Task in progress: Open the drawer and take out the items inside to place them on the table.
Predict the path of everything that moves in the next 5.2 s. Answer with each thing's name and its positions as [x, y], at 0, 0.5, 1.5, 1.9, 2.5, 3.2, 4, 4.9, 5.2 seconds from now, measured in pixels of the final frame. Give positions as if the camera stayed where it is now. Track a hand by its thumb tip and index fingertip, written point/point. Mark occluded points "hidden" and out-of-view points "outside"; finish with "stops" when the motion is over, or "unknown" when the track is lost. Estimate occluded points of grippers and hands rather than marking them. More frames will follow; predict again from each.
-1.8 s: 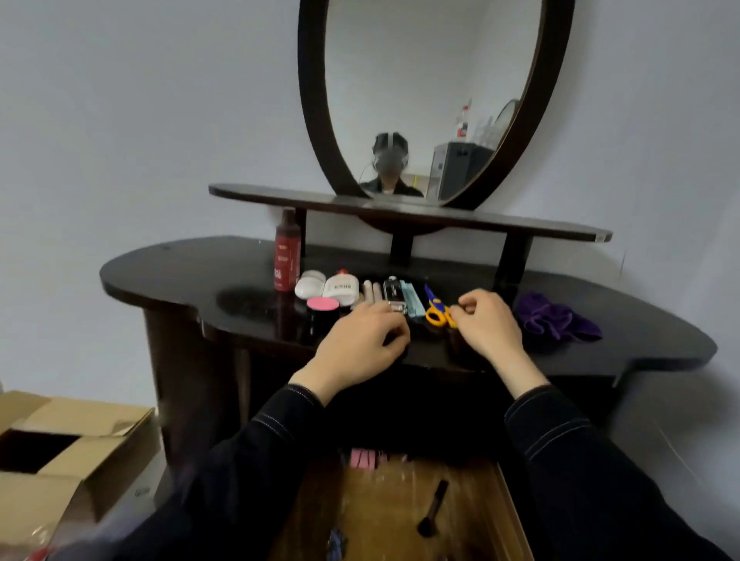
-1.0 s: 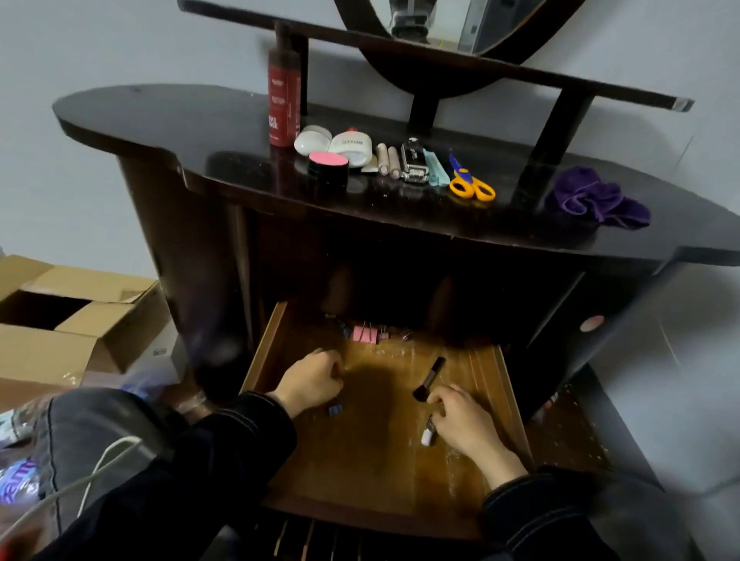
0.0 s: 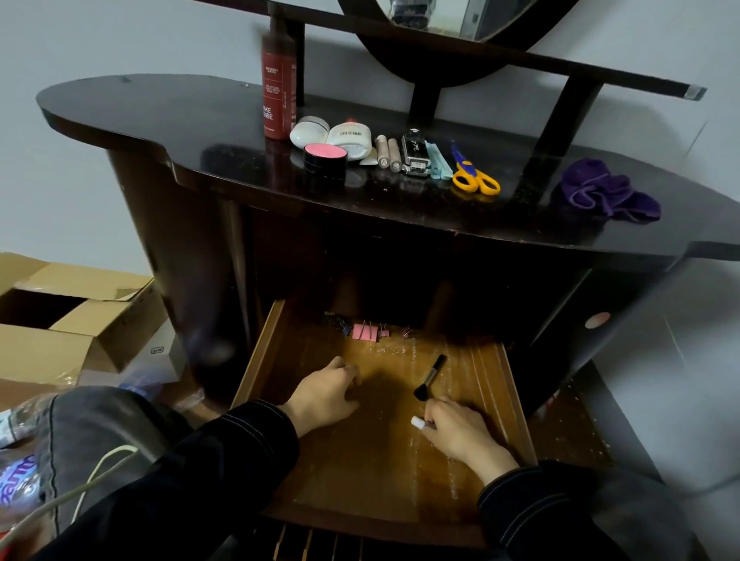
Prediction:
clear nail polish bottle with white cap: [424, 426] [379, 405] [369, 357] [335, 182] [289, 141] stops
black and silver makeup brush: [430, 377] [430, 377] [420, 371] [463, 199] [380, 169] [375, 174] [388, 176] stops
bunch of small blue and pink binder clips: [334, 404] [334, 404] [334, 404] [334, 404] [334, 404] [334, 404] [334, 404] [336, 388] [311, 380]
left hand: [357, 400]/[357, 379] [375, 400]/[377, 395] [371, 355]/[368, 353] [322, 162]/[325, 175] [296, 129]/[285, 128] [305, 133]/[288, 122] [307, 354]/[321, 348] [328, 360]/[330, 369] [311, 360]/[318, 368]
right hand: [422, 423]/[426, 417] [383, 408]/[381, 403] [429, 363]/[425, 360] [497, 202]/[476, 198] [390, 173]/[393, 168] [383, 172]/[387, 169] [373, 365]/[365, 362] [349, 381]/[342, 373] [342, 399]/[341, 374]

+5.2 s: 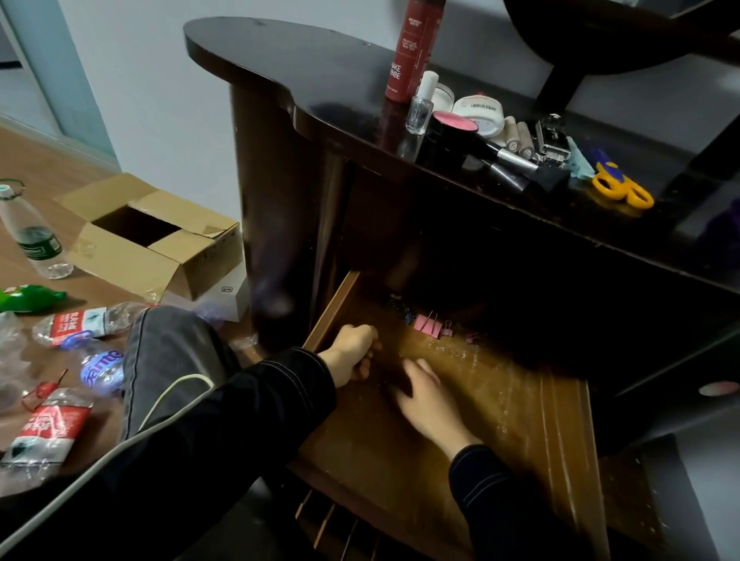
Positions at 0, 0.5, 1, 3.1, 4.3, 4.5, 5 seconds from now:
bunch of small blue and pink binder clips: [369, 360] [381, 368] [394, 362] [399, 365] [421, 326] [441, 264] hidden
small yellow binder clip: hidden hidden hidden hidden [489, 377] [575, 307] [465, 66]
left hand: [372, 340]/[377, 350] [384, 346]/[392, 359] [397, 346]/[402, 352] [405, 350]/[406, 359] [445, 315]/[428, 342] [487, 242]/[444, 277] [407, 77]/[374, 98]
right hand: [392, 387]/[395, 361] [409, 370]/[408, 361] [464, 336]/[478, 348] [449, 331]/[450, 329] [491, 371]/[478, 366] [547, 307]/[540, 296] [454, 138]/[437, 125]

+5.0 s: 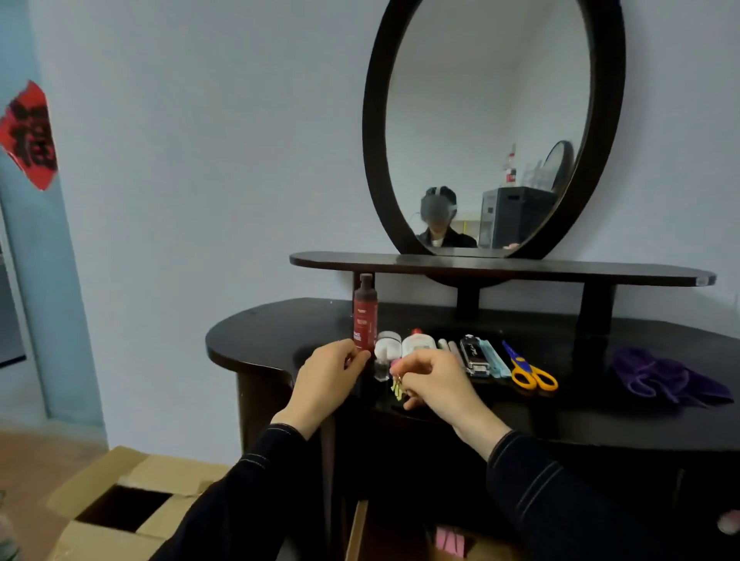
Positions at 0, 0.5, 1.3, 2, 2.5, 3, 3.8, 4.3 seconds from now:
clear nail polish bottle with white cap: [382, 362] [382, 362] [383, 361] [423, 352] [427, 359] [420, 358] stops
bunch of small blue and pink binder clips: hidden hidden [360, 365] [369, 364] [360, 364] [374, 368] [395, 375] [395, 375]
small yellow binder clip: [399, 387] [371, 376] hidden hidden [396, 387] stops
left hand: [366, 350]/[348, 368] [359, 354]/[359, 359] [368, 365]/[362, 357] [374, 364]/[375, 352] [385, 374]/[363, 337] [411, 378]/[410, 350] outside outside
right hand: [407, 382]/[394, 378] [384, 370]/[374, 364] [393, 350]/[383, 341] [432, 344]/[426, 344] [432, 344]/[430, 333] [447, 341]/[441, 333] outside [433, 525]/[441, 533]

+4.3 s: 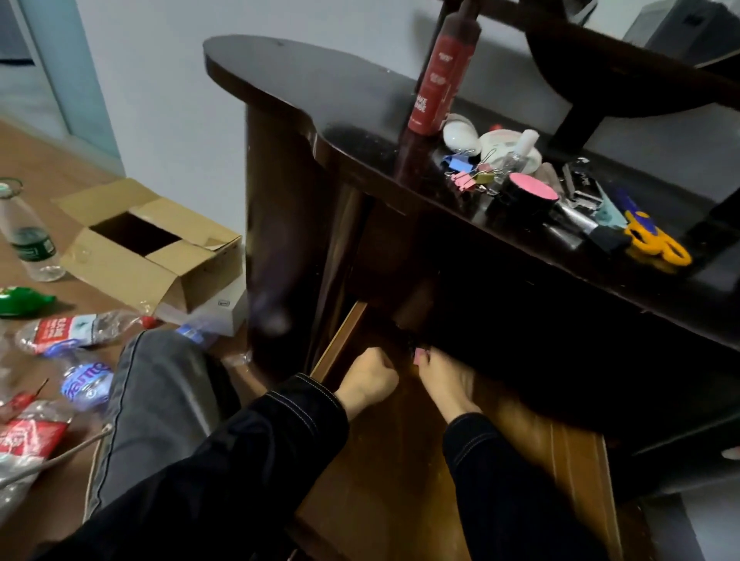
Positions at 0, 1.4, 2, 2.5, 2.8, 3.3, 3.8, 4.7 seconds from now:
large pink binder clip: [421, 356] [421, 356] [421, 356] [421, 356] [421, 356] [421, 356] [443, 367] [469, 464]
bunch of teal and yellow binder clips: hidden hidden [401, 403] [373, 395] [376, 395] [391, 398] [389, 386] [401, 391]
left hand: [384, 378]/[393, 374] [383, 374]/[379, 372] [417, 374]/[409, 383] [371, 377]/[381, 386] [376, 377]/[388, 386] [403, 378]/[404, 394] [398, 367]/[399, 379] [422, 374]/[414, 388]
right hand: [423, 348]/[427, 356] [423, 402]/[414, 389] [411, 396]/[410, 381] [401, 386]/[391, 361] [412, 390]/[404, 384] [418, 393]/[412, 381] [440, 367]/[444, 370] [453, 428]/[464, 440]

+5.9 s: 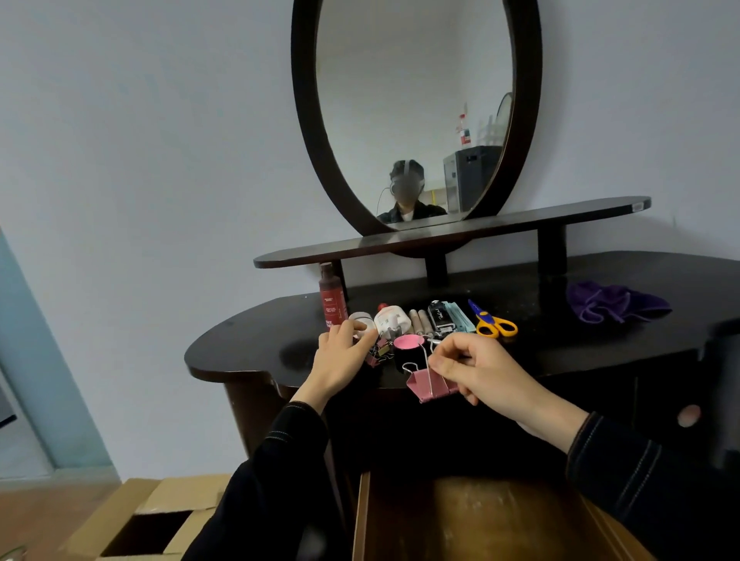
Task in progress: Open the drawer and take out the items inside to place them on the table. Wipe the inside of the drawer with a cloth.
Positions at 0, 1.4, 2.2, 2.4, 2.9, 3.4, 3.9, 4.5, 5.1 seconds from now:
large pink binder clip: [431, 384] [494, 332] hidden hidden hidden hidden [494, 340] [494, 340] hidden
purple cloth: [613, 303] [613, 303] [613, 303] [613, 303] [590, 295] [613, 303] [581, 438] [491, 540] [456, 505]
left hand: [375, 331]/[370, 331] [469, 353]/[475, 334] [511, 341]/[518, 331] [535, 353]/[550, 353] [533, 357]/[550, 357] [540, 341]/[548, 337] [571, 426]/[556, 400] [454, 500]/[442, 489] [372, 510]/[367, 496]
right hand: [427, 357]/[431, 365] [497, 331]/[493, 323] [556, 329]/[540, 322] [592, 340]/[578, 333] [561, 308]/[604, 286] [608, 301]/[602, 290] [589, 478]/[577, 416] [475, 549]/[473, 512] [451, 513]/[444, 487]

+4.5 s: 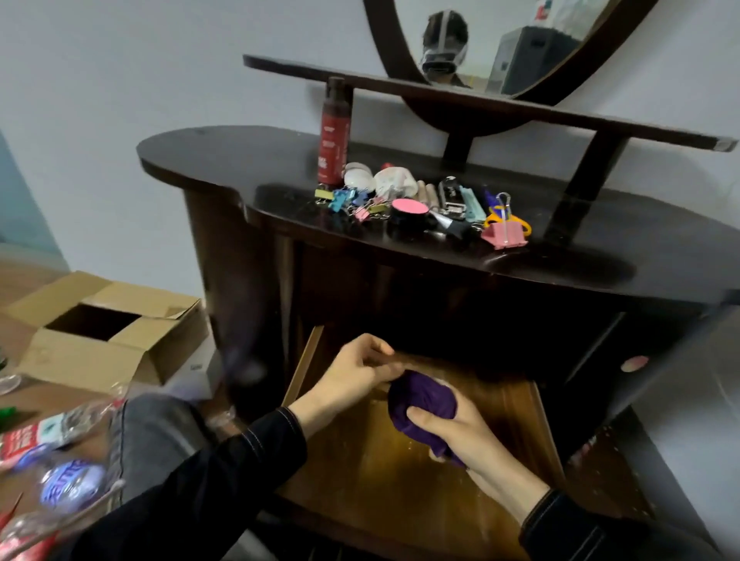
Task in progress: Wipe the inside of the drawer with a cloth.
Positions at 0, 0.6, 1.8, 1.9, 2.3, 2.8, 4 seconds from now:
purple cloth: [422, 408] [391, 374] hidden hidden hidden hidden hidden
left hand: [401, 369]/[392, 358] [316, 358]/[314, 345] [313, 360]/[314, 340] [314, 361]/[313, 339] [316, 360]/[314, 337] [317, 357]/[311, 337] [315, 343]/[307, 348]
right hand: [405, 412]/[413, 384] [386, 379]/[387, 359] [369, 359]/[360, 346] [366, 352]/[360, 340] [355, 356]/[349, 346] [351, 357]/[351, 353] [347, 387]/[330, 368]

